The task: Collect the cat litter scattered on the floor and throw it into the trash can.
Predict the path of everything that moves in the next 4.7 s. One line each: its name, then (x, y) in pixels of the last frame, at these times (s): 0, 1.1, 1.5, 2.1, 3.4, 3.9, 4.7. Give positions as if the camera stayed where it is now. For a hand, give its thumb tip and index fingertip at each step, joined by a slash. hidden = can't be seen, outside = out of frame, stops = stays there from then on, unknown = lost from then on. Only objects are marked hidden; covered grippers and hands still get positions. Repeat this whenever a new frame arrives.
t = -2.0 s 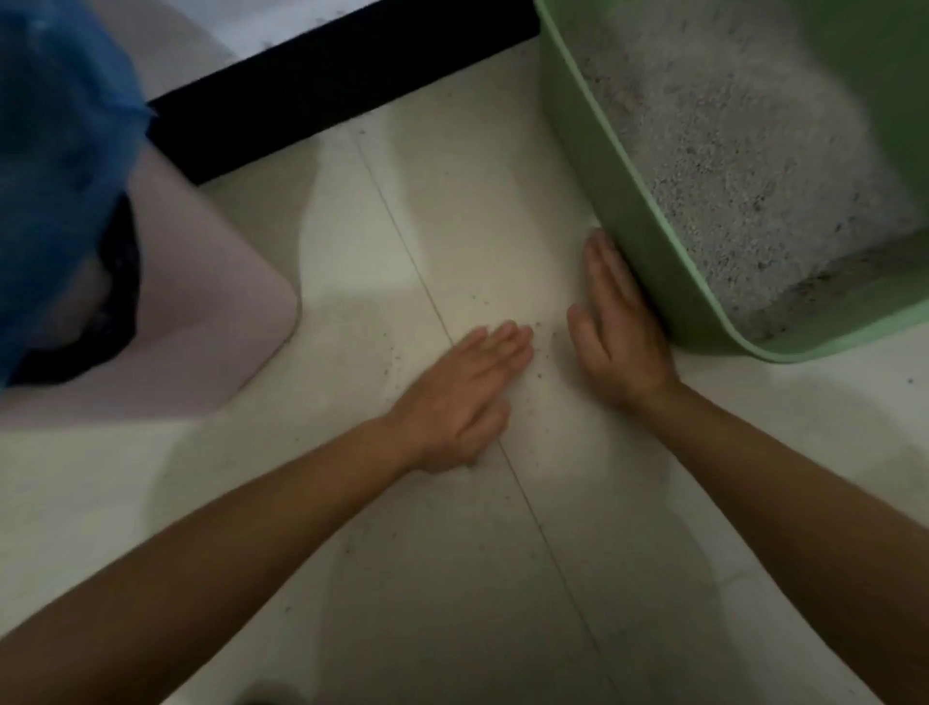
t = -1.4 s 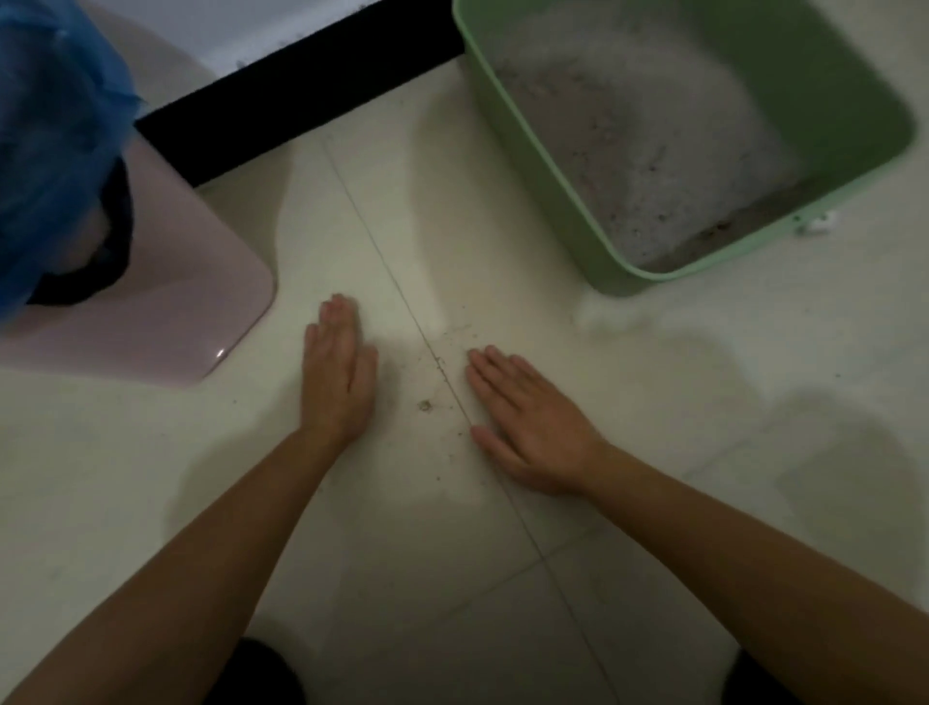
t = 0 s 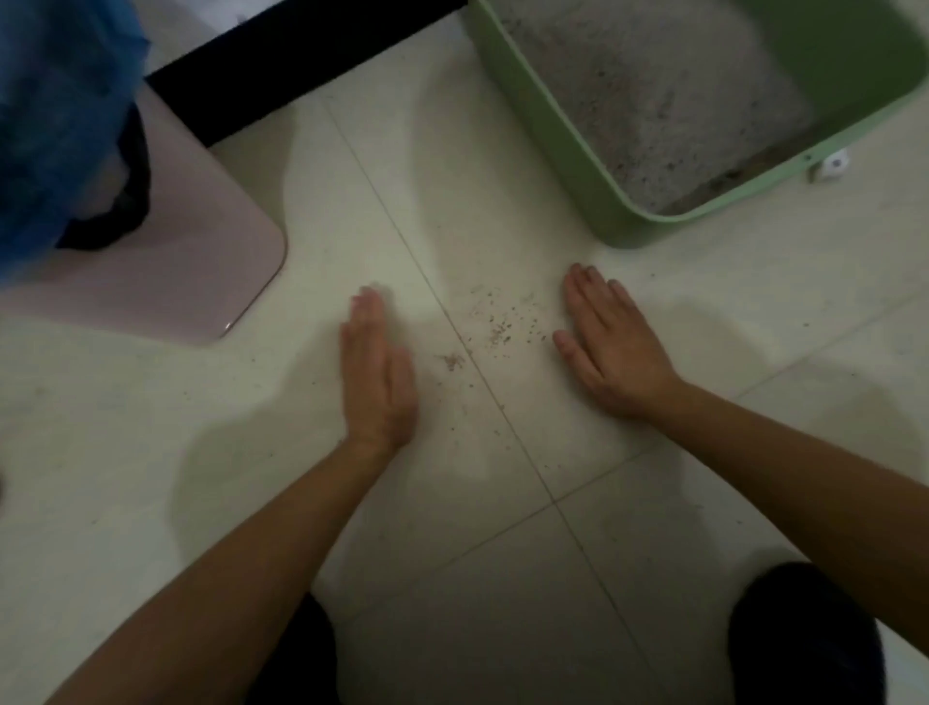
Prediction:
loose gray cat litter granules: (482, 342) (561, 334) (574, 342) (594, 354) (516, 340) (526, 320) (517, 345)
left hand: (398, 343)/(377, 296) (528, 310)/(524, 259) (581, 342)/(594, 291) (583, 341)/(593, 293) (424, 395)/(407, 338) (565, 379)/(537, 323) (325, 325)/(292, 299)
right hand: (559, 332)/(570, 278) (778, 310)/(837, 284) (888, 254)/outside (638, 377)/(648, 328) (605, 437)/(667, 400) (629, 519)/(709, 515) (426, 569)/(394, 515)

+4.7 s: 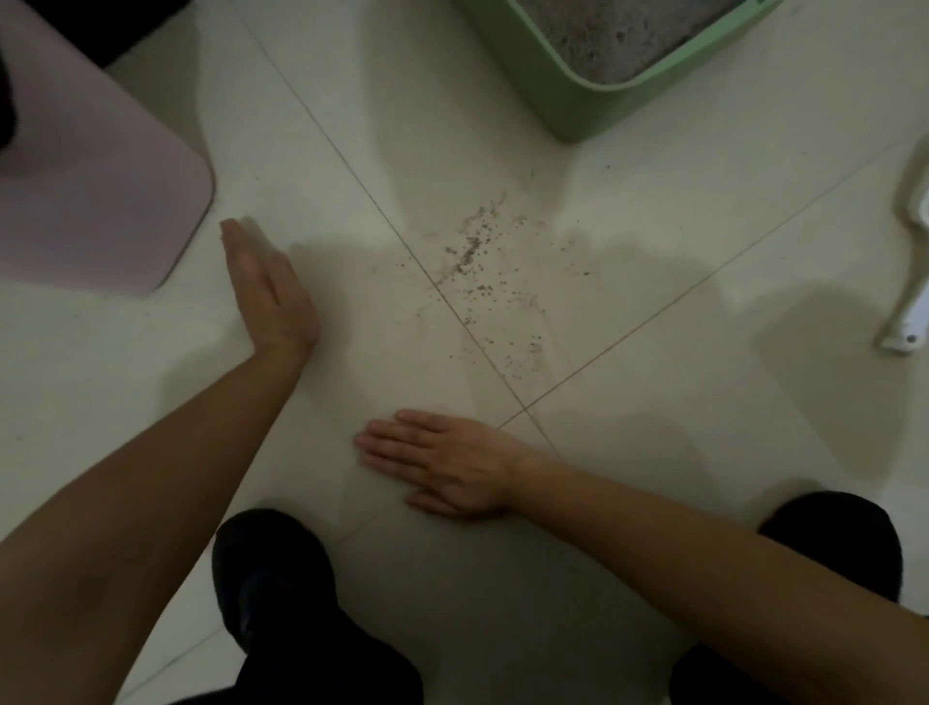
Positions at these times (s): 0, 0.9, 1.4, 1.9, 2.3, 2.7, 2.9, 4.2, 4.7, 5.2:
loose gray cat litter granules: (476, 259) (485, 247) (449, 255) (490, 259) (457, 255) (454, 259) (479, 257) (502, 263) (473, 265) (473, 265)
left hand: (268, 254)/(228, 232) (429, 243)/(405, 196) (394, 233)/(391, 203) (469, 264)/(470, 255) (380, 285)/(374, 255) (437, 268)/(437, 241) (459, 271)/(462, 248) (462, 259)/(456, 263) (418, 219)/(411, 220) unknown
right hand: (408, 485)/(371, 440) (537, 209)/(564, 153) (477, 286)/(468, 236) (512, 276)/(525, 223) (463, 269)/(483, 239) (468, 266)/(470, 245) (510, 267)/(524, 234) (543, 252)/(549, 250) (500, 200)/(506, 205) outside

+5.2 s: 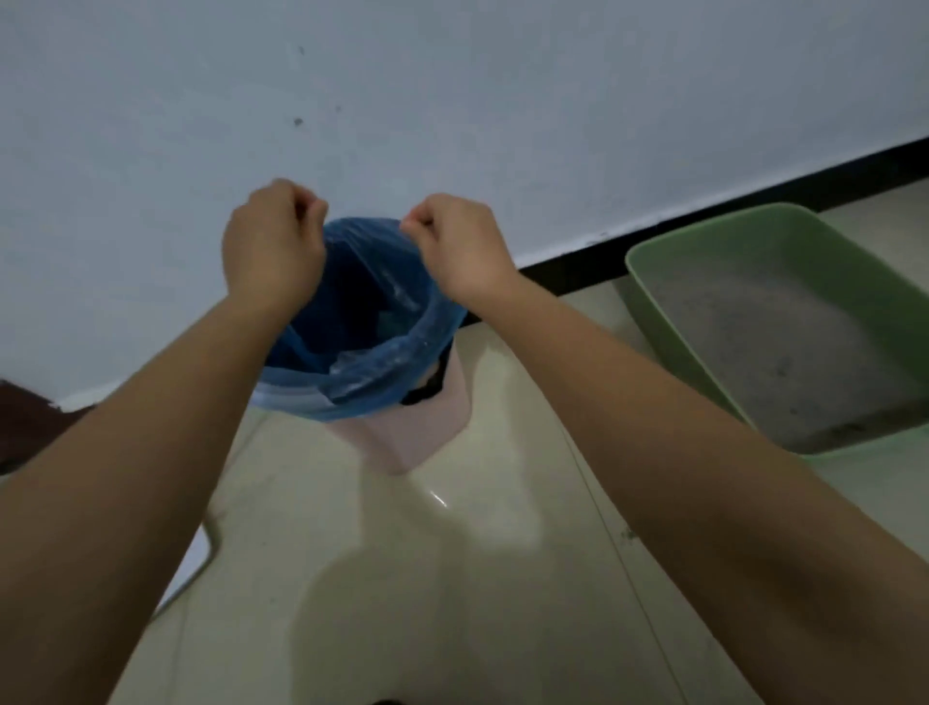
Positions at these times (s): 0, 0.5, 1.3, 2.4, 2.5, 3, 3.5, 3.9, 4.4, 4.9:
loose gray cat litter granules: (630, 535) (630, 535) (630, 535) (651, 548) (651, 547) (657, 542) (668, 550) (659, 539) stops
left hand: (314, 200)/(310, 210) (317, 295)/(316, 261) (630, 544)/(600, 488) (595, 535)/(585, 490) (591, 531)/(581, 490) (647, 547)/(628, 522) (677, 552)/(671, 547) (645, 525)/(646, 526) (371, 247)/(367, 247) (368, 274)/(358, 250)
right hand: (417, 230)/(417, 246) (420, 283)/(401, 268) (731, 583)/(759, 532) (663, 562)/(658, 520) (660, 554)/(656, 527) (705, 538)/(709, 539) (747, 532)/(748, 535) (732, 521)/(728, 527) (503, 268)/(502, 271) (491, 279)/(479, 252)

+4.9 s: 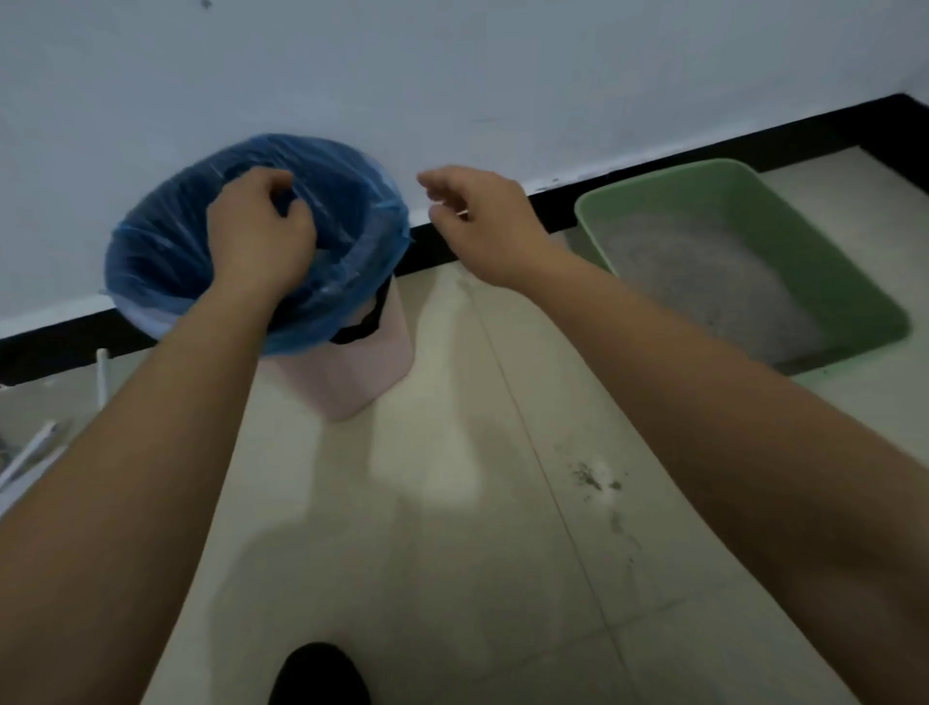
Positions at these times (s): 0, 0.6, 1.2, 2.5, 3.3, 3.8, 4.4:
left hand: (295, 193)/(284, 167) (559, 493)/(559, 463) (537, 471)/(544, 455) (396, 216)/(412, 192) (458, 216)/(444, 171) (576, 470)/(575, 433) (583, 479)/(579, 459)
right hand: (435, 207)/(423, 177) (652, 501)/(649, 485) (609, 502)/(607, 476) (522, 225)/(519, 236) (572, 345)/(561, 326) (662, 475)/(654, 461) (626, 486)/(622, 463)

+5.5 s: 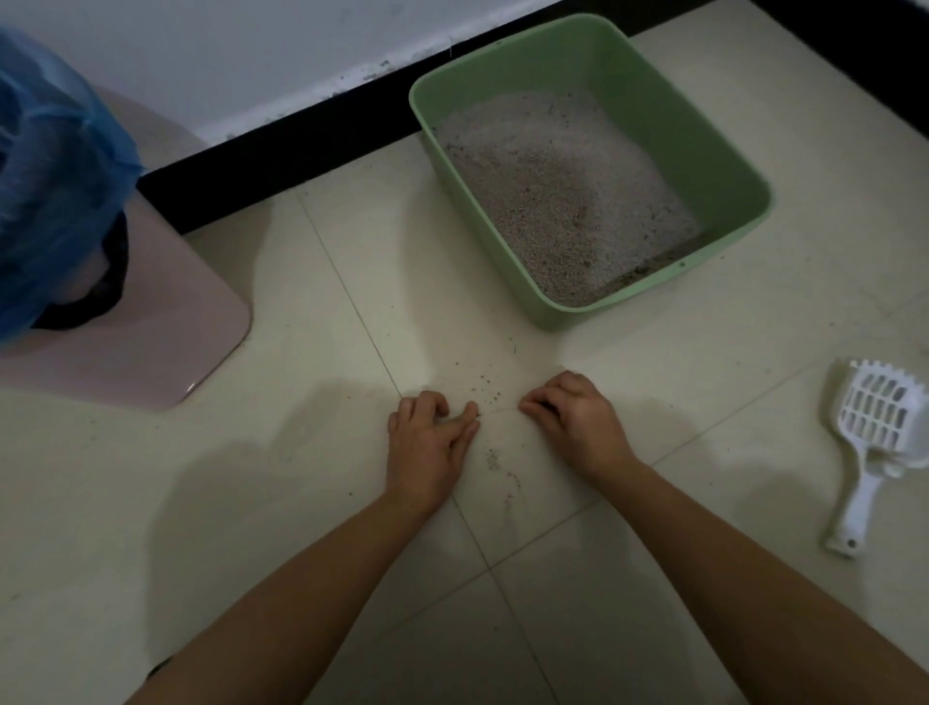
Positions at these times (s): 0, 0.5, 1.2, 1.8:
left hand: (473, 422)/(473, 408) (463, 406)/(458, 408) outside outside
right hand: (527, 404)/(532, 401) (526, 389)/(531, 392) outside outside

